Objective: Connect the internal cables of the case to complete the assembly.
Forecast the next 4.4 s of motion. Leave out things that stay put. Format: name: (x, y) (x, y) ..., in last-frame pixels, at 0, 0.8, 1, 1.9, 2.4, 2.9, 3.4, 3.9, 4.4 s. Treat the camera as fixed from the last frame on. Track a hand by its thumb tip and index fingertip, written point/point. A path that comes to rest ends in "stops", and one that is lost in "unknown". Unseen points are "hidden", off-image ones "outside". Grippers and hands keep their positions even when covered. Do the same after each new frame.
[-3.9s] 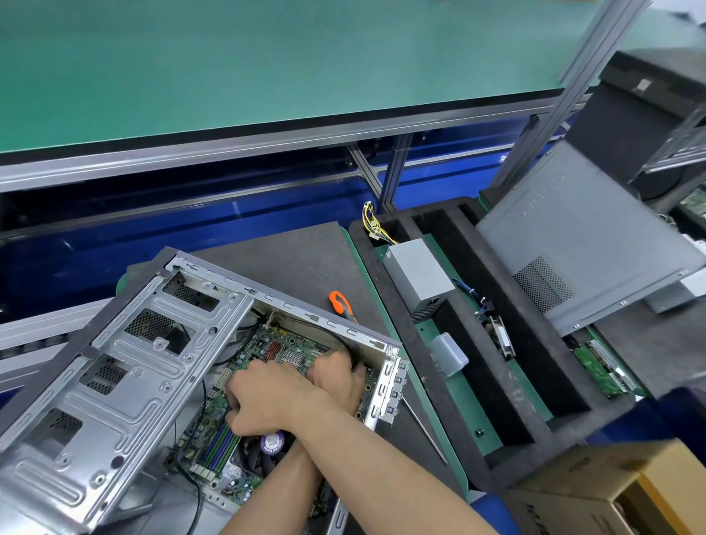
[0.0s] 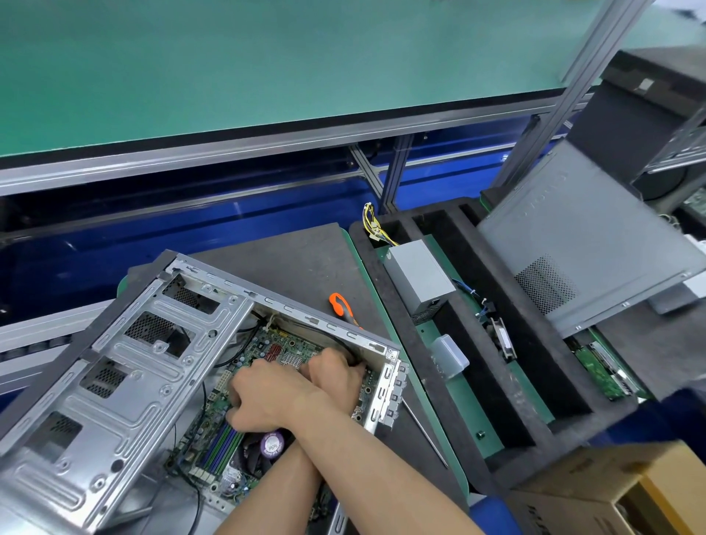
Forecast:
open metal computer case: (199, 405) (190, 434) (189, 438) (193, 393) (216, 391) stops
long orange-handled screwdriver: (343, 309) (343, 309) (343, 309) (343, 309) (343, 309) (344, 306) (344, 304) (341, 271) (279, 141)
right hand: (237, 408)/(244, 402) (213, 347)/(203, 346) (208, 324)/(206, 324) (272, 301)/(271, 299) (279, 298)/(277, 300) (318, 290)/(306, 293) (337, 306)/(350, 309) (344, 280)/(352, 283) (284, 158)/(280, 174)

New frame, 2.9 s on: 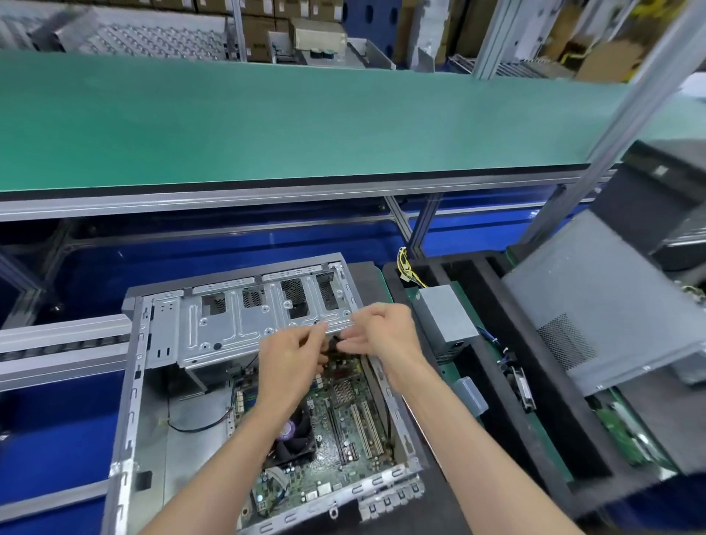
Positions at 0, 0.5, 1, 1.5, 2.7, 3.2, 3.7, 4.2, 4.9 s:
long orange-handled screwdriver: (378, 336) (377, 334) (378, 303) (350, 197) (315, 147) (333, 227) (317, 245) (321, 253) (318, 257)
left hand: (325, 321)/(330, 349) (343, 310)/(345, 313) (344, 313)/(345, 315) (387, 333)/(407, 346) (313, 313)/(319, 319) (317, 320)/(318, 323) (314, 320)/(313, 321) stops
right hand: (361, 317)/(350, 318) (369, 335)/(381, 340) (378, 313)/(385, 316) (349, 208)/(344, 220) (312, 232)/(304, 247) (320, 273)/(313, 271) (306, 270)/(312, 268) (308, 277)/(320, 278) (305, 285)/(315, 279)

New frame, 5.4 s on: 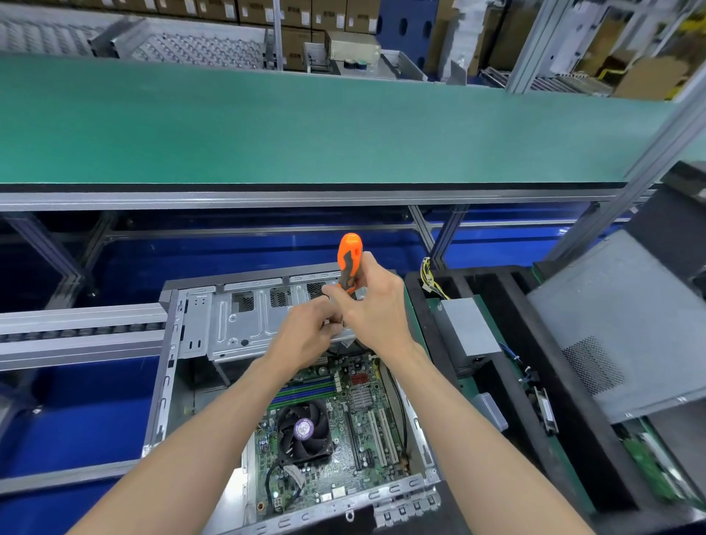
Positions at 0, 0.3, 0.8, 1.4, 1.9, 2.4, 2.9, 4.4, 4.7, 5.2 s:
left hand: (336, 322)/(340, 320) (336, 323)/(342, 321) (338, 322)/(342, 322) (340, 322)/(344, 322) (339, 323)/(343, 324) (345, 315)/(351, 319) (350, 316)/(355, 309) (361, 281)/(363, 286) (362, 281)/(362, 282) (361, 280)/(367, 272)
right hand: (329, 282)/(348, 278) (332, 281)/(351, 279) (322, 270)/(350, 265) (325, 266)/(346, 260) (322, 245)/(358, 244) (343, 265)/(332, 265) (352, 267)/(341, 273) (344, 266)/(346, 253) (336, 250)/(348, 247) (337, 244)/(357, 239)

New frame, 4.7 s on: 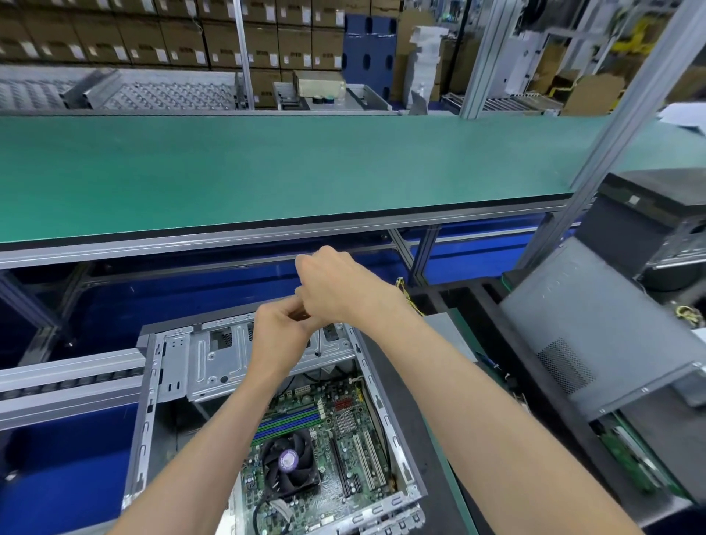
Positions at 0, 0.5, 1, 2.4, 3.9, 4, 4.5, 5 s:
left hand: (331, 308)/(329, 310) (330, 308)/(333, 300) (333, 311)/(326, 316) (328, 306)/(334, 299) (325, 376)/(321, 387) (318, 392)/(322, 393) (304, 389)/(305, 391) (307, 387)/(309, 380)
right hand: (302, 283)/(312, 279) (302, 277)/(320, 271) (299, 287)/(316, 277) (310, 290)/(317, 286) (324, 299)/(309, 308) (314, 299)/(313, 298) (329, 297)/(315, 301) (323, 289)/(320, 285)

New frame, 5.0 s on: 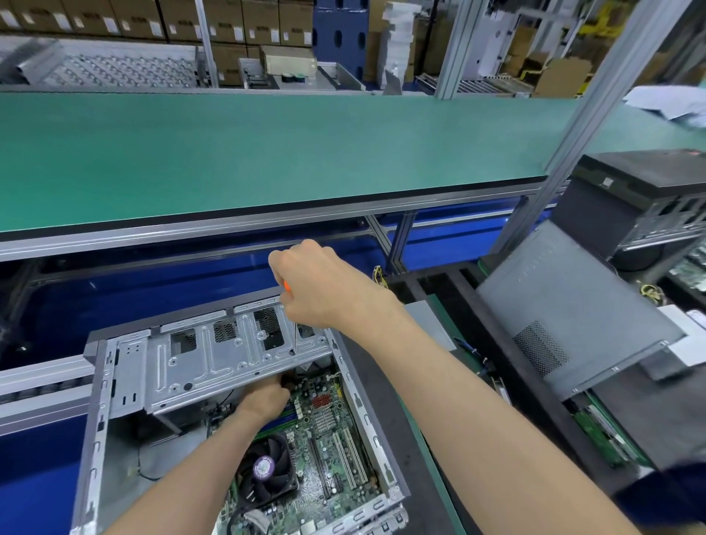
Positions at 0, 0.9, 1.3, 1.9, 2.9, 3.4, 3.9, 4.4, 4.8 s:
long orange-handled screwdriver: (288, 287) (290, 290) (293, 284) (293, 282) (276, 286) (287, 268) (291, 238) (231, 194) (230, 126)
right hand: (292, 286)/(289, 282) (295, 290)/(285, 270) (298, 289)/(289, 263) (297, 289)/(289, 261) (289, 294)/(269, 261) (297, 276)/(282, 245) (288, 261)/(294, 232) (289, 336)/(290, 351) (301, 300)/(294, 311)

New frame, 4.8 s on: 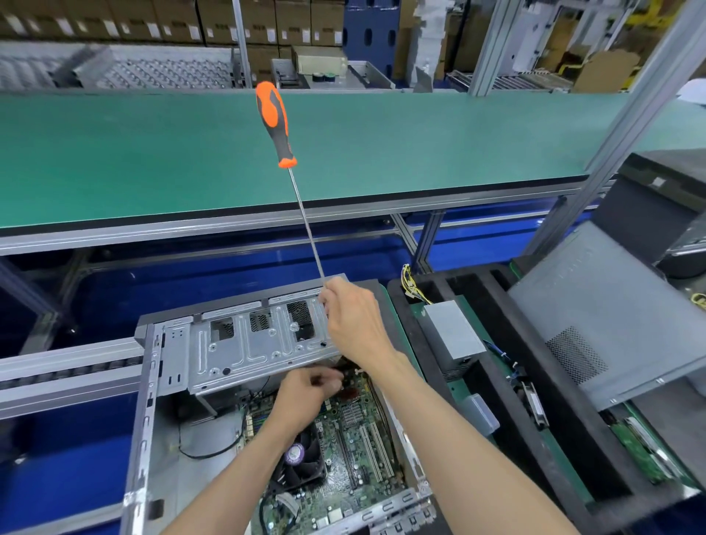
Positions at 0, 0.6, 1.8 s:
long orange-handled screwdriver: (276, 125) (368, 256) (388, 359)
left hand: (340, 381)/(342, 379) (353, 315)/(355, 321) (403, 323)/(404, 293)
right hand: (336, 293)/(329, 304) (422, 370)/(413, 383) (405, 317)/(402, 335)

